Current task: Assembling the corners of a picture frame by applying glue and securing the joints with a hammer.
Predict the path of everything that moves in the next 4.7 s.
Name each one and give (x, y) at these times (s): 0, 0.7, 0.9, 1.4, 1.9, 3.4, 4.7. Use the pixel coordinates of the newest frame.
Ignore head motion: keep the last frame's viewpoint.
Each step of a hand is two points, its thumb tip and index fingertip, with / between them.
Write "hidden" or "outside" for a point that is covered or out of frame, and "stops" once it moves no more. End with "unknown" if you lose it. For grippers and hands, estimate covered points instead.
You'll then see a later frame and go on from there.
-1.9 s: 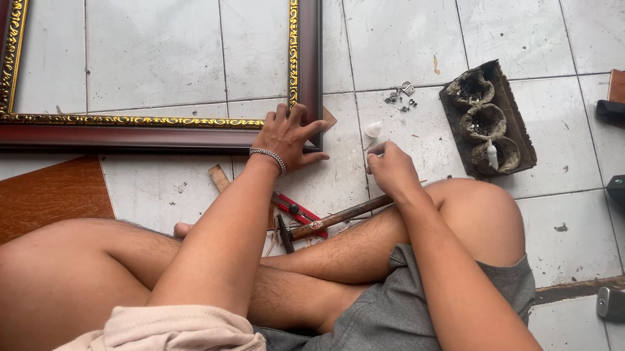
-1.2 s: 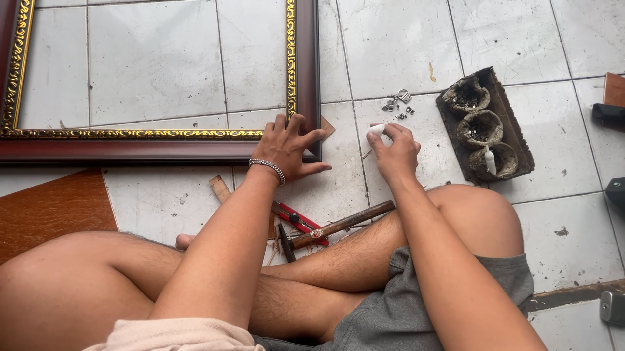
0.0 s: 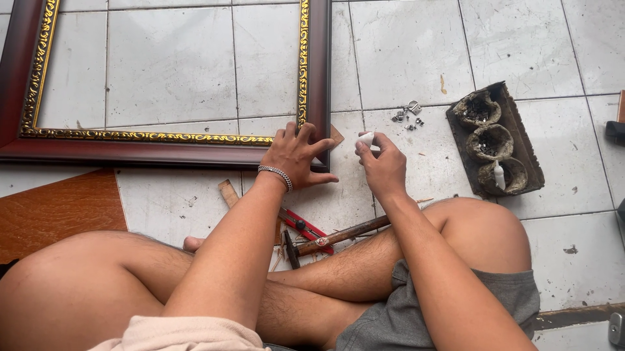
small white glue bottle: (367, 140) (323, 125) (318, 125) (321, 127) (319, 131) (320, 133) (390, 115)
left hand: (335, 179)/(328, 144) (259, 185)/(254, 140) (285, 181)/(282, 134) (282, 182)/(280, 140) (285, 182)/(281, 141) (286, 183)/(282, 141) (270, 173)/(282, 143)
right hand: (360, 143)/(363, 138) (322, 133)/(320, 116) (320, 132)/(316, 118) (324, 133)/(319, 122) (323, 136)/(317, 127) (323, 139)/(316, 131) (317, 153)/(343, 116)

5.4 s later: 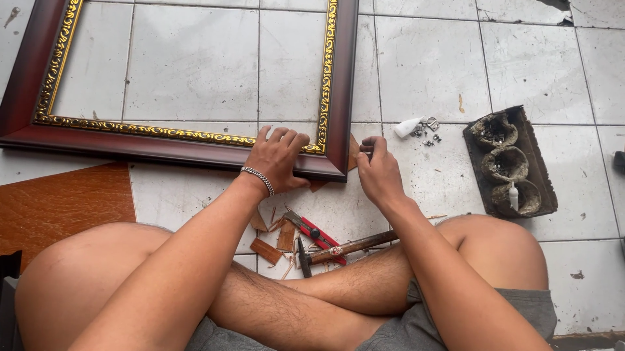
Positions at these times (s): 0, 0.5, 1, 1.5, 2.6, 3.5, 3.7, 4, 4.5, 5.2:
small rectangular brown plywood piece: (353, 154) (345, 168) (325, 186) (343, 158) stops
left hand: (306, 183)/(305, 142) (312, 194)/(307, 139) (303, 183)/(296, 146) (304, 180)/(295, 145) (307, 180)/(295, 143) (310, 174)/(308, 127) (313, 177)/(326, 126) (323, 169)/(313, 105) (317, 144)/(306, 114) (283, 91)/(296, 115)
right hand: (362, 154)/(366, 143) (349, 158)/(358, 146) (341, 146)/(345, 140) (315, 164)/(313, 145) (353, 129)/(349, 155) (417, 127)/(413, 121) (418, 108)/(415, 126) (429, 108)/(426, 123) (421, 108)/(419, 122) (422, 109)/(421, 122)

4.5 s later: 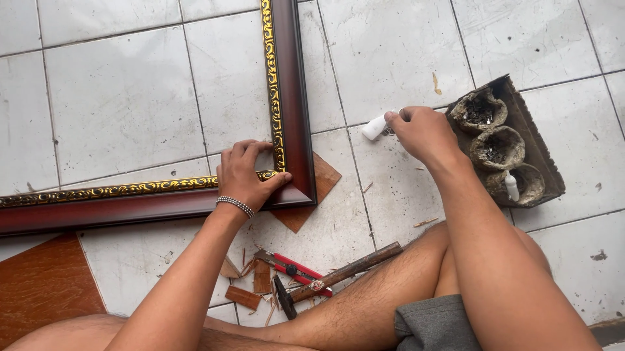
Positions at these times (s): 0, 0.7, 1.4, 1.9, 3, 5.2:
dark red picture frame with gold trim and grey back: (292, 111) (292, 111) (292, 111) (292, 111) (293, 41) hidden
small white glue bottle: (376, 127) (376, 127) (380, 130) (397, 98) (410, 91) hidden
left hand: (288, 177)/(270, 146) (235, 131)/(258, 151) (267, 140)/(250, 132) (262, 136)/(249, 130) (290, 3)/(259, 21) unknown
right hand: (395, 120)/(396, 134) (396, 121)/(398, 134) (376, 128)/(395, 138) (398, 93)/(395, 96) (413, 87)/(414, 92) unknown

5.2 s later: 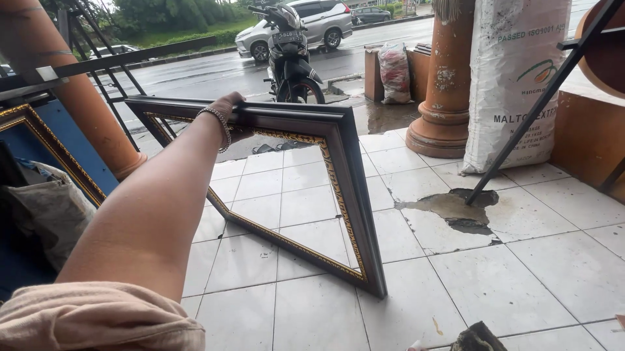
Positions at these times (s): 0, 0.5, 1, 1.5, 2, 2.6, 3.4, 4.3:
dark red picture frame with gold trim and grey back: (259, 119) (258, 122) (235, 147) (211, 245) (223, 312) (221, 330) (212, 334) (220, 333)
left hand: (244, 99)/(236, 108) (242, 98)/(235, 111) (213, 121)/(222, 134) (188, 231)/(195, 238) (209, 299)/(205, 309) (236, 330)/(208, 341) outside outside

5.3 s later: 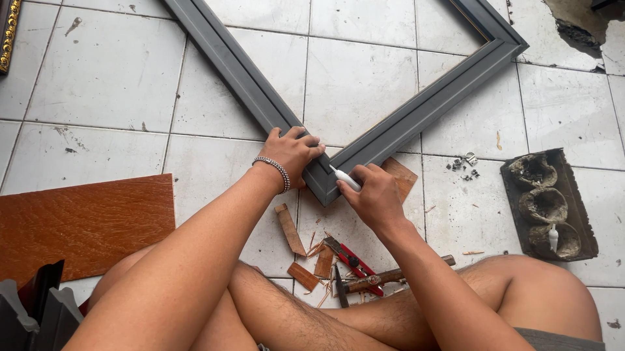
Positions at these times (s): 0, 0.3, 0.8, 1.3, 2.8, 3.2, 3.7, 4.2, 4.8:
small white glue bottle: (346, 178) (345, 179) (345, 179) (341, 189) (338, 214) (346, 213) (432, 201) stops
right hand: (342, 183)/(350, 179) (339, 181)/(350, 181) (339, 182)/(349, 184) (336, 192)/(346, 192) (332, 217)/(342, 222) (340, 217)/(346, 220) (423, 207)/(435, 199) (318, 237)/(324, 205) (312, 200)/(332, 171)

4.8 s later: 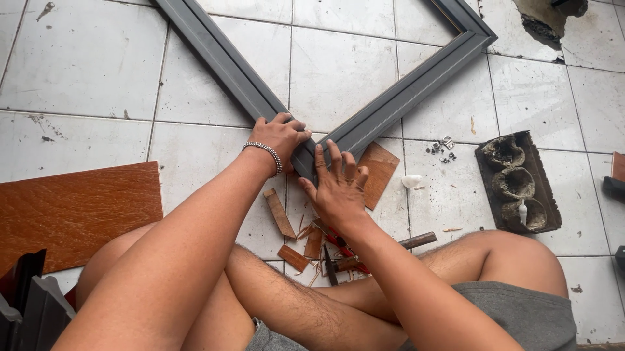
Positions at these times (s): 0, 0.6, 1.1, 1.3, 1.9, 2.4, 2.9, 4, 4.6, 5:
dark red picture frame with gold trim and grey back: (249, 88) (253, 84) (251, 85) (252, 85) (257, 80) (243, 77) stops
left hand: (287, 169)/(305, 136) (291, 169)/(309, 133) (292, 170)/(306, 136) (293, 171)/(305, 136) (294, 172)/(312, 133) (287, 125)/(282, 146) (281, 143)/(262, 159) (290, 169)/(280, 184) (297, 194)/(280, 213) (300, 203)/(286, 202)
right hand: (301, 178)/(319, 150) (331, 179)/(332, 147) (333, 176)/(339, 145) (333, 174)/(340, 146) (332, 181)/(333, 167) (361, 216)/(373, 215) (334, 203)/(337, 180) (339, 189)/(322, 159) (379, 220)/(382, 236) (384, 220)/(385, 233)

